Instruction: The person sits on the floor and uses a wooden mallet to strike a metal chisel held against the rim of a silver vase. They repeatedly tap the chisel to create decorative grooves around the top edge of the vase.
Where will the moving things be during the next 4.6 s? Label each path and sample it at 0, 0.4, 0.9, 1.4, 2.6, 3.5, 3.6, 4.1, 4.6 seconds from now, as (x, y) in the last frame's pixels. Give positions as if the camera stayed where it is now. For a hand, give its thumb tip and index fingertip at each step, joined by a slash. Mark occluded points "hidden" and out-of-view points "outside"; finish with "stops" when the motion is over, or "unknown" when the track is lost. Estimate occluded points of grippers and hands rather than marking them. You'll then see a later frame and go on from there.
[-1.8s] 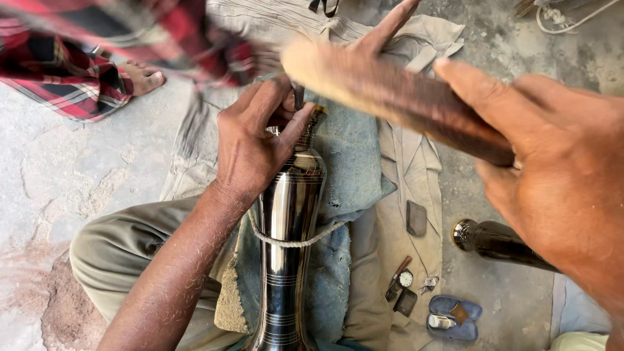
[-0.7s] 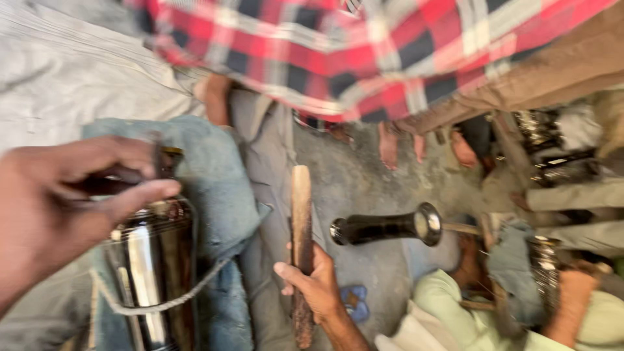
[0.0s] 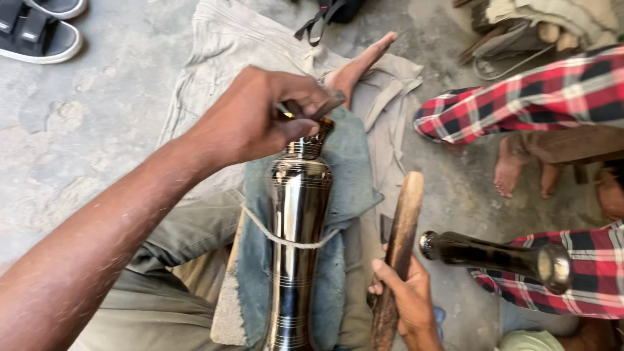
wooden mallet stick: (398, 261) (430, 236) (391, 238) (418, 235) (497, 93) (473, 131) (493, 120) (407, 79) (406, 198)
metal chisel: (324, 108) (353, 138) (360, 163) (360, 162) (317, 112) (339, 125) (341, 128) (307, 108) (262, 262)
left hand: (315, 130)/(326, 103) (324, 138)/(365, 131) (344, 126)/(343, 157) (346, 132)/(366, 166) (316, 137)/(315, 96) (326, 144)/(349, 110) (326, 146)/(351, 112) (314, 133)/(307, 100) (289, 281)/(283, 263)
right hand: (377, 262)/(382, 248) (379, 270)/(396, 238) (359, 263)/(373, 245) (369, 256)/(380, 250) (467, 140)/(475, 85) (451, 177)/(466, 156) (455, 173)/(470, 153) (460, 118)/(447, 83) (374, 242)/(382, 231)

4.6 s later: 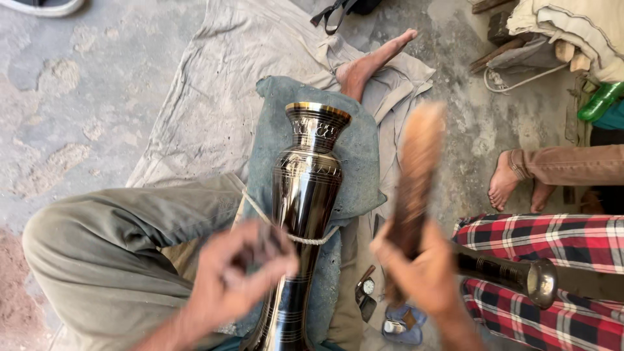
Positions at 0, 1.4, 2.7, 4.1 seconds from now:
wooden mallet stick: (412, 200) (408, 228) (387, 234) (478, 80)
metal chisel: (261, 249) (367, 167) (363, 179) (315, 101)
left hand: (287, 270)/(283, 252) (349, 143)/(374, 155) (359, 149)/(361, 167) (327, 123)/(315, 87)
right hand: (375, 240)/(385, 229) (361, 248)/(374, 243) (357, 236)/(370, 232) (477, 127)/(487, 110)

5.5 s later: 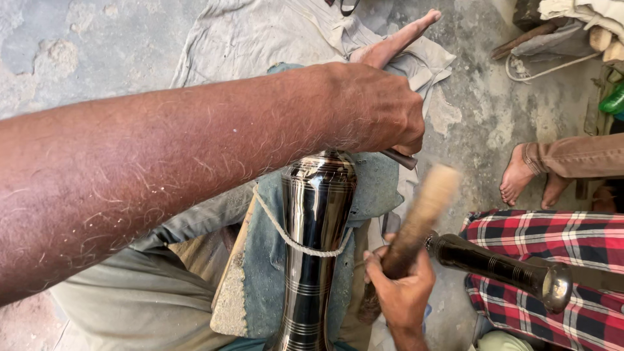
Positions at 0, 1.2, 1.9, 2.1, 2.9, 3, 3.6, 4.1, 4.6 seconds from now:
wooden mallet stick: (409, 239) (452, 240) (376, 276) (363, 244) (340, 268) (342, 275) (384, 250) (372, 248) (380, 249)
metal chisel: (397, 157) (401, 153) (262, 138) (220, 229) (369, 125) (387, 128) (379, 157) (377, 159) (380, 165)
left hand: (380, 133)/(374, 157) (378, 133)/(387, 156) (259, 161)/(273, 137) (238, 241)/(247, 216) (356, 143)/(373, 123) (367, 137)/(392, 119) (363, 135)/(384, 144) (353, 141)/(364, 146) (359, 148)/(368, 153)
right hand: (372, 256)/(389, 238) (404, 245)/(432, 230) (367, 289)/(374, 277) (340, 306)/(363, 264) (330, 306)/(353, 257) (331, 301)/(360, 254) (351, 273)/(372, 234) (340, 264)/(365, 237) (342, 266)/(363, 246)

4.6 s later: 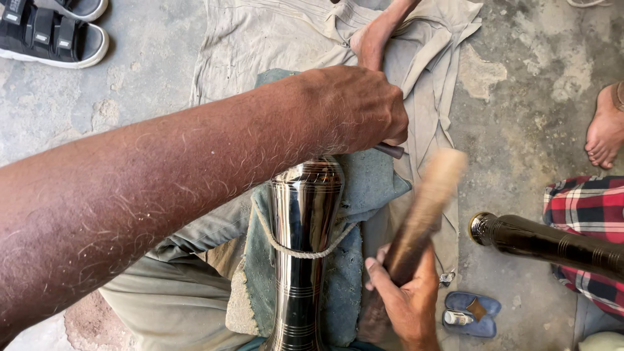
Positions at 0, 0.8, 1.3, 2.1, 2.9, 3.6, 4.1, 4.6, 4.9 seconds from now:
wooden mallet stick: (413, 239) (440, 239) (446, 226) (485, 208) (530, 176) outside (547, 167) (620, 138) (554, 145)
metal chisel: (388, 149) (402, 147) (410, 140) (407, 130) (401, 119) (402, 115) (397, 113) (389, 109) (389, 107)
left hand: (360, 135)/(374, 139) (386, 117)/(387, 144) (388, 116)/(418, 136) (371, 126)/(414, 128) (373, 134)/(413, 114) (375, 130)/(420, 109) (380, 128)/(413, 104) (371, 131)/(407, 104) (373, 131)/(407, 93)
right hand: (370, 260)/(392, 237) (389, 257)/(418, 230) (399, 255)/(436, 220) (440, 247)/(489, 207) (495, 237)/(535, 182) (523, 221)/(594, 170) (525, 232)/(553, 161) (526, 198)/(600, 118) (531, 207)/(551, 129)

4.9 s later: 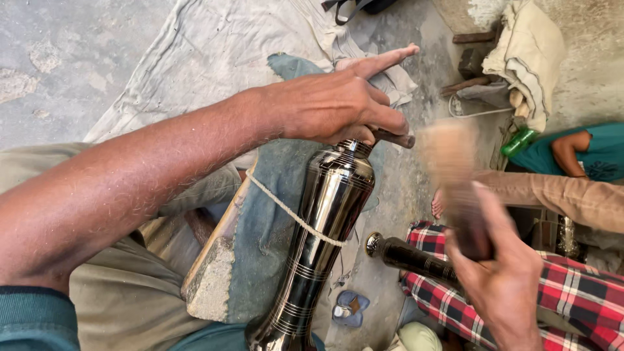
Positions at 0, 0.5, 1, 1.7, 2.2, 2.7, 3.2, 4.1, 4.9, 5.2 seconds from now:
wooden mallet stick: (460, 200) (381, 255) (323, 242) (299, 258) (393, 247) (399, 224) (380, 222) (435, 241) (439, 254) (422, 236)
metal chisel: (390, 137) (266, 131) (263, 303) (359, 139) (367, 146) (368, 155) (376, 158) (386, 163) (394, 176) (397, 179)
left hand: (369, 150)/(407, 134) (289, 149)/(296, 121) (278, 327)/(275, 307) (355, 155)/(368, 132) (356, 140)/(372, 138) (349, 141)/(384, 150) (372, 129)/(391, 157) (359, 156)/(402, 166) (365, 160)/(407, 183) (374, 159)/(407, 185)
right hand: (443, 235)/(474, 191) (355, 265)/(372, 251) (268, 291)/(280, 239) (279, 295)/(307, 250) (347, 262)/(367, 240) (352, 239)/(367, 224) (354, 240)/(370, 221) (377, 244)/(398, 230) (387, 249)/(409, 240) (382, 248)/(400, 242)

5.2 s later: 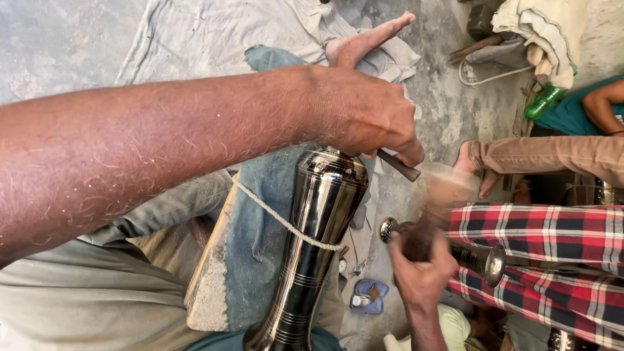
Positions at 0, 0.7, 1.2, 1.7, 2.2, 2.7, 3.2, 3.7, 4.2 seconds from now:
wooden mallet stick: (434, 219) (363, 271) (337, 266) (311, 261) (446, 180) (493, 83) (450, 93) (442, 83) (528, 102)
metal chisel: (397, 165) (410, 84) (262, 197) (322, 83) (314, 76) (329, 84) (321, 84) (317, 84) (317, 93)
left hand: (369, 146)/(408, 170) (359, 111)/(402, 96) (270, 216)/(276, 190) (334, 110)/(332, 79) (332, 97)/(311, 90) (336, 107)/(331, 74) (334, 107)/(324, 82) (328, 106)/(318, 85) (328, 107)/(312, 106)
right hand: (393, 236)/(411, 228) (338, 274)/(349, 269) (278, 309)/(271, 251) (301, 298)/(323, 252) (403, 227)/(425, 194) (512, 139)/(538, 60) (477, 130)/(484, 39) (490, 152)/(505, 68) (512, 170)/(537, 81)

